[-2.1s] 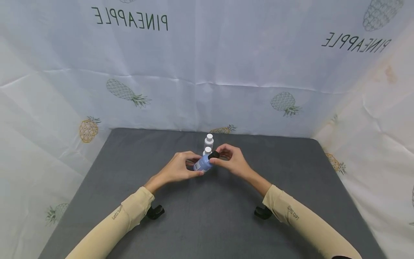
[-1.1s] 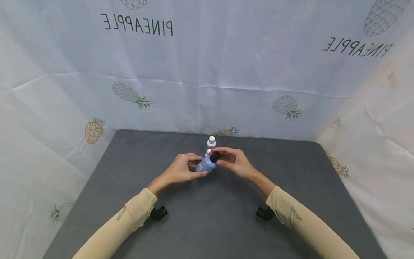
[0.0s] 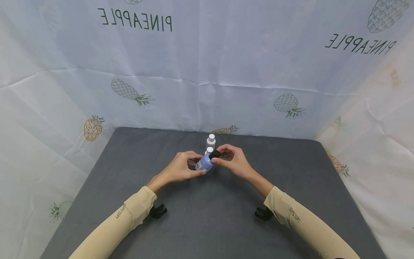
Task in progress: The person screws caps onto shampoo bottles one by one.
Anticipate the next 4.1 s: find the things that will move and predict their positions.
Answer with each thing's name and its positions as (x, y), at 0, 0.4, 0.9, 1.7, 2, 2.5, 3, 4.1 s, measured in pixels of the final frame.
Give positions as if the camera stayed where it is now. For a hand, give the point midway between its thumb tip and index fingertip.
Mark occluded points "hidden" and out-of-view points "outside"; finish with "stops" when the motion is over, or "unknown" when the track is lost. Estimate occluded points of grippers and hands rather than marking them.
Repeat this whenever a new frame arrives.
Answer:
blue shampoo bottle: (205, 163) (205, 164) (205, 164) (205, 165) (206, 166) (207, 167) (208, 169) (206, 172)
black bottle cap: (215, 155) (215, 155) (215, 156) (214, 157) (214, 157) (215, 158) (215, 160) (209, 166)
right hand: (214, 158) (214, 158) (213, 156) (212, 159) (212, 159) (212, 159) (220, 155) (223, 158)

